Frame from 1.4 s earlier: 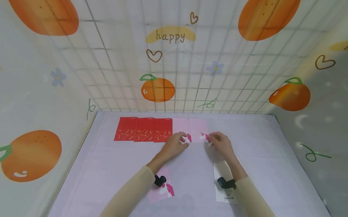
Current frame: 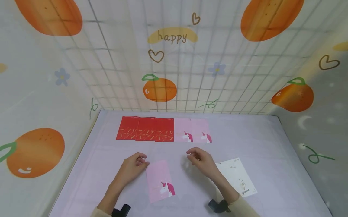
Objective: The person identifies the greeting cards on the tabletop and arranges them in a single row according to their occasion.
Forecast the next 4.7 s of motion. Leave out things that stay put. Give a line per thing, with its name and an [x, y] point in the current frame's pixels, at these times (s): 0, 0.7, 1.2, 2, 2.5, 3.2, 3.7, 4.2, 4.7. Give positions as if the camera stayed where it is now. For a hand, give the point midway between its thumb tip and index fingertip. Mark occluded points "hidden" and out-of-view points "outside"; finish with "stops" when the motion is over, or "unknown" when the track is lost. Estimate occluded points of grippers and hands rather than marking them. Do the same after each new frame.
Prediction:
pink unicorn greeting card: [160, 180] [160, 180] [160, 180] [159, 177] [159, 175] [159, 164] [161, 161] [165, 156] [174, 147]
left hand: [147, 160] [144, 169] [145, 170] [147, 165] [148, 163] [146, 153] [147, 151] [151, 151] [160, 158]
right hand: [186, 155] [173, 166] [169, 168] [170, 167] [171, 165] [172, 169] [172, 170] [176, 166] [183, 160]

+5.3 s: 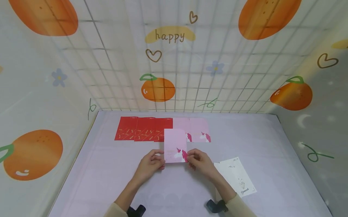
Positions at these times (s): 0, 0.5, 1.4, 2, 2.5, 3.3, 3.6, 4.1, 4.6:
pink unicorn greeting card: [176, 145] [182, 142] [203, 134] [215, 129] [218, 126] [219, 129] stops
left hand: [163, 157] [170, 152] [191, 142] [203, 137] [208, 134] [210, 137] stops
right hand: [185, 157] [191, 154] [211, 146] [224, 139] [228, 136] stops

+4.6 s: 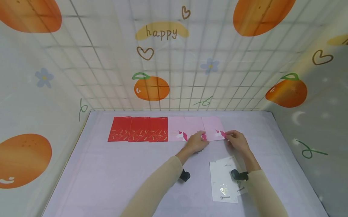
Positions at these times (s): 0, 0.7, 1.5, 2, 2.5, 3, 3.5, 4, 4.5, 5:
left hand: [206, 137] [206, 140] [208, 149] [209, 157] [210, 161] [211, 163] stops
right hand: [225, 134] [225, 134] [229, 137] [230, 147] [232, 153] [235, 161] [232, 164] stops

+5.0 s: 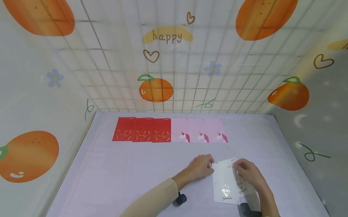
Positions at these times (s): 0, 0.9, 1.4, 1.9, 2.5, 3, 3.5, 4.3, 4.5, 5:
white diamond greeting card: [225, 182] [225, 175] [224, 170] [220, 161] [212, 148] [212, 147] [213, 146] [225, 136] [229, 133] [232, 127]
left hand: [212, 166] [211, 173] [210, 177] [207, 169] [201, 157] [202, 157] [203, 156] [215, 145] [217, 140] [220, 136]
right hand: [233, 165] [235, 158] [236, 153] [233, 152] [223, 158] [223, 159] [224, 158] [237, 147] [239, 144] [243, 137]

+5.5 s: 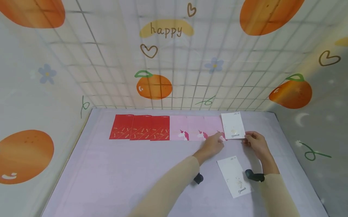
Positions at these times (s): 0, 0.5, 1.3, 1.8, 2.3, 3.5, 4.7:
left hand: [221, 138] [220, 141] [219, 153] [217, 162] stops
right hand: [244, 134] [246, 136] [245, 135] [245, 135] [245, 135] [235, 153] [233, 156]

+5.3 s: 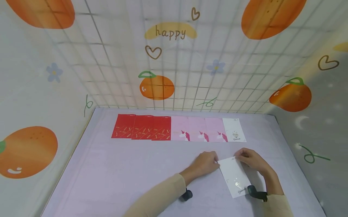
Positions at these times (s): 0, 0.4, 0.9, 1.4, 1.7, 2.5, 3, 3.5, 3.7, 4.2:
white diamond greeting card: [235, 177] [235, 175] [232, 170] [230, 163] [229, 161] [223, 153] [215, 144] [213, 143] [213, 142] [219, 139]
left hand: [217, 163] [217, 162] [216, 159] [217, 169] [217, 173] [212, 165] [207, 157] [205, 156] [205, 155] [211, 152]
right hand: [233, 156] [234, 154] [235, 150] [238, 146] [237, 144] [231, 149] [226, 154] [225, 155] [225, 154] [230, 150]

